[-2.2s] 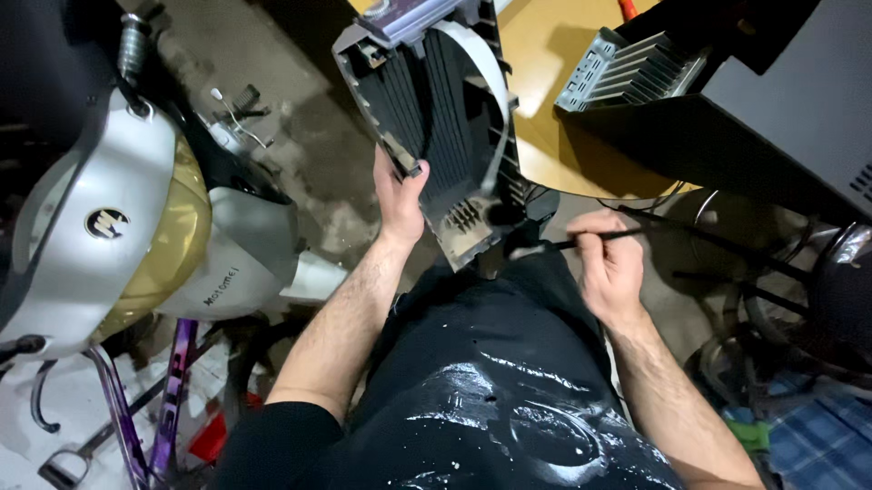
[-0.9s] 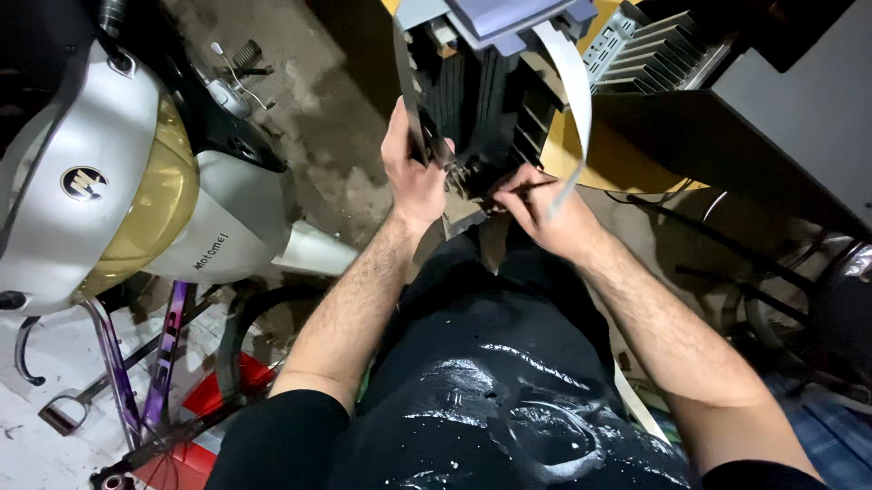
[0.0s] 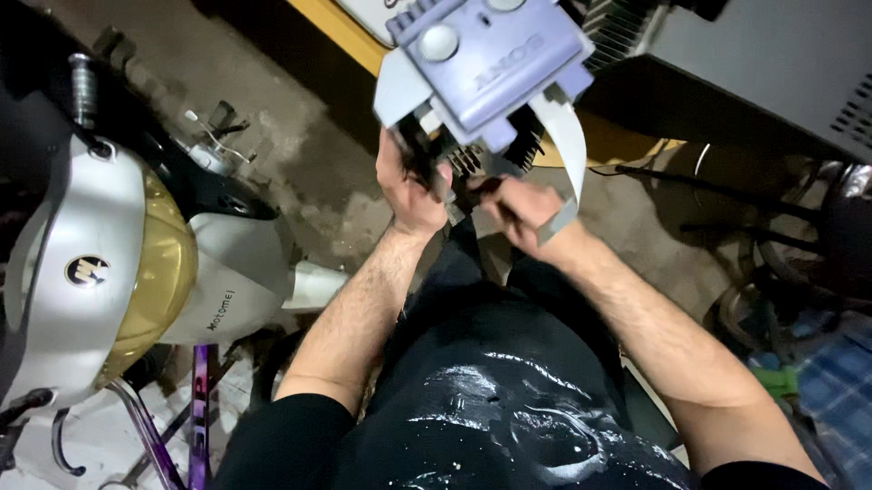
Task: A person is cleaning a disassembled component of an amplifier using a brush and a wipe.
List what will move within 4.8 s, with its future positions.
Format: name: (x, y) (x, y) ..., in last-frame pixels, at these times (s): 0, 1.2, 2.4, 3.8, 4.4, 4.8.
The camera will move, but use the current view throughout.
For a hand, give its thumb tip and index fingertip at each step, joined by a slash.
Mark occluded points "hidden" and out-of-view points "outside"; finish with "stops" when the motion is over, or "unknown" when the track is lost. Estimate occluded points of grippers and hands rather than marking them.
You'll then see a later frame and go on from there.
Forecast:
dark plastic amplifier panel with white ribbon cable: (477, 109) (633, 219) (847, 197) outside outside outside
thin black brush: (499, 195) (721, 286) outside outside outside outside
left hand: (444, 167)/(409, 104) (608, 272)/(562, 225) (827, 182)/(822, 161) outside outside outside
right hand: (498, 202)/(503, 197) (701, 287)/(706, 285) outside outside outside outside

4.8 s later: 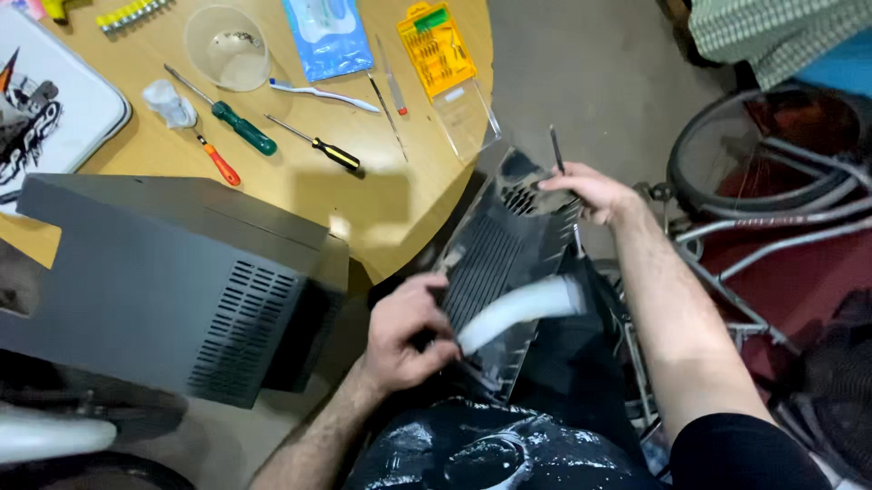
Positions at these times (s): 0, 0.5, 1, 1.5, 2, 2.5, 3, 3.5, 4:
dark plastic amplifier panel with white ribbon cable: (501, 272) (491, 259) (553, 259) (548, 256) (534, 261) (527, 261) (526, 261) (526, 270) (522, 279)
thin black brush: (565, 184) (527, 163) (585, 137) (524, 154) (486, 170) (476, 175) (491, 189) (496, 197) (486, 199)
left hand: (461, 351)/(451, 343) (506, 343)/(475, 339) (587, 331)/(551, 340) (594, 320)/(558, 333) (583, 318)/(548, 334) (575, 323)/(542, 335) (579, 322)/(545, 338) (583, 327)/(548, 349) (586, 334)/(550, 359)
right hand: (537, 181)/(554, 176) (497, 154)/(505, 157) (585, 119)/(572, 146) (515, 160)/(512, 158) (475, 180)/(477, 173) (468, 184)/(471, 182) (485, 196)/(483, 195) (487, 204)/(486, 205) (481, 209)/(489, 207)

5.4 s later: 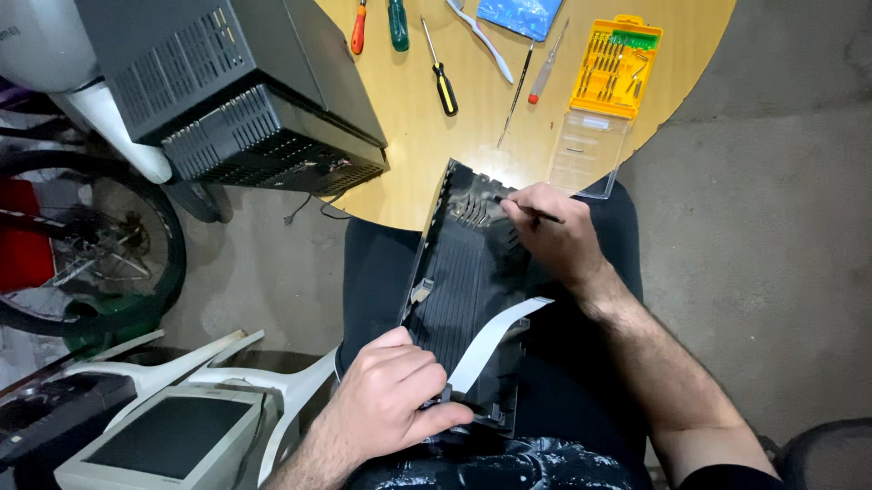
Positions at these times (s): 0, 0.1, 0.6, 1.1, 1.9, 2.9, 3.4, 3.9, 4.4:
dark plastic amplifier panel with white ribbon cable: (467, 295) (466, 296) (461, 298) (460, 302) (457, 300) (448, 295) (450, 294) (442, 296) (438, 295)
thin black brush: (527, 208) (518, 214) (536, 229) (531, 232) (517, 231) (521, 235) (531, 251) (523, 265) (519, 253)
left hand: (474, 414)/(417, 398) (475, 414)/(416, 400) (474, 408)/(416, 397) (478, 406)/(420, 401) (483, 406)/(423, 403) (467, 401)/(411, 388) (466, 400)/(422, 377) (466, 403)/(416, 382) (477, 409)/(430, 384)
right hand: (505, 204)/(512, 208) (498, 214)/(509, 218) (512, 224)/(512, 222) (517, 231)/(516, 231) (510, 239)/(509, 227) (517, 247)/(518, 246) (525, 262)/(529, 252) (517, 267)/(516, 259) (516, 259)/(512, 250)

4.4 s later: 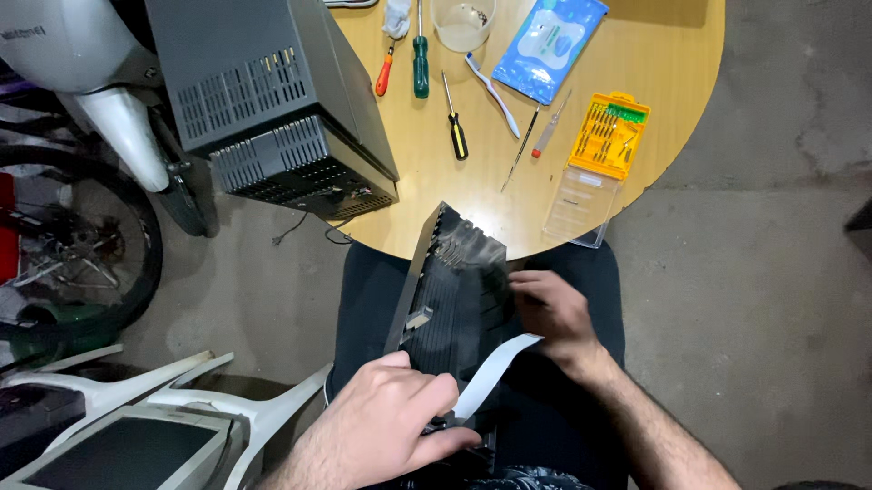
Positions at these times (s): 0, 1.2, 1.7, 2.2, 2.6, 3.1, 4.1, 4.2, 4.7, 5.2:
dark plastic amplifier panel with white ribbon cable: (447, 324) (451, 319) (423, 320) (394, 331) (391, 329) (387, 365) stops
thin black brush: (518, 291) (531, 296) (513, 275) (497, 259) (505, 259) (490, 267) (472, 293) (464, 294) (474, 300) (485, 303)
left hand: (478, 438)/(434, 411) (478, 429)/(470, 391) (388, 415)/(403, 391) (315, 358)/(328, 296) (353, 343)/(372, 269) (341, 347)/(378, 297) (337, 360)/(379, 306) (335, 358)/(378, 305) (338, 356)/(377, 306) (342, 355)/(379, 304)
right hand: (515, 297)/(513, 288) (523, 297)/(526, 292) (509, 276)/(510, 269) (486, 258)/(480, 255) (487, 262)/(486, 259) (475, 272)/(478, 267) (458, 289)/(457, 288) (457, 292)/(455, 291) (457, 299)/(455, 297) (465, 297)/(462, 293)

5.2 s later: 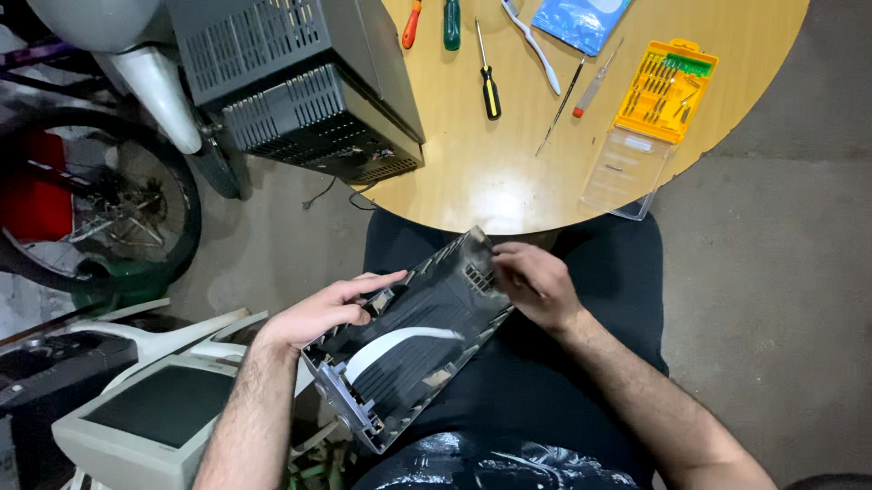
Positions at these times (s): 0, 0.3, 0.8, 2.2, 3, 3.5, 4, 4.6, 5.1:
thin black brush: (515, 275) (506, 278) (518, 276) (493, 260) (526, 257) (528, 265) (524, 273) (510, 290) (515, 285)
right hand: (494, 268)/(492, 263) (491, 274)/(489, 269) (497, 268)/(497, 264) (484, 248)/(491, 251) (499, 259)/(506, 256) (507, 272)/(511, 262) (505, 278)/(504, 272) (505, 296)/(500, 284) (500, 291)/(495, 284)

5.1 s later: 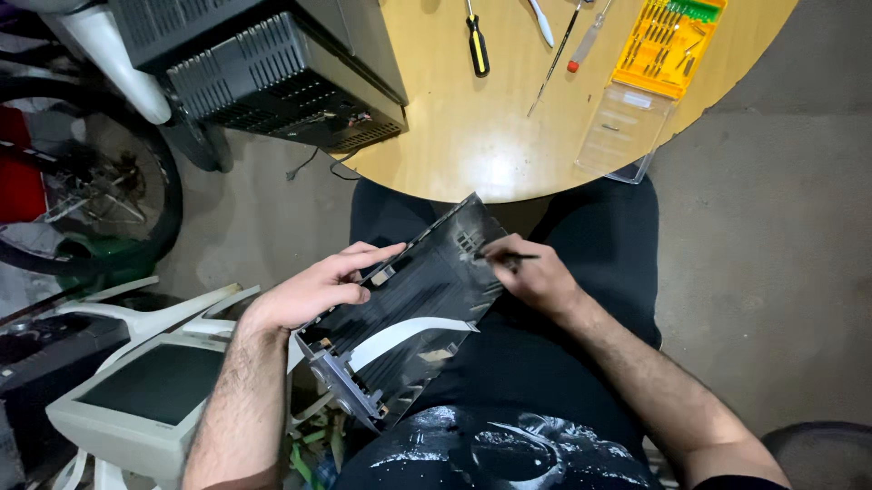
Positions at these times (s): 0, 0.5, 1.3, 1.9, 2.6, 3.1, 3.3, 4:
thin black brush: (507, 256) (514, 241) (534, 228) (520, 219) (531, 229) (536, 235) (531, 247) (532, 251)
left hand: (364, 296)/(399, 245) (364, 295)/(400, 243) (364, 299)/(400, 244) (366, 296)/(403, 244) (363, 301)/(397, 247) (374, 281)/(400, 246) stops
right hand: (491, 263)/(486, 255) (498, 251)/(496, 240) (512, 234)/(517, 227) (499, 224)/(506, 216) (515, 230)/(520, 229) (519, 237)/(523, 240) (510, 249)/(513, 248) (508, 254)/(513, 248)

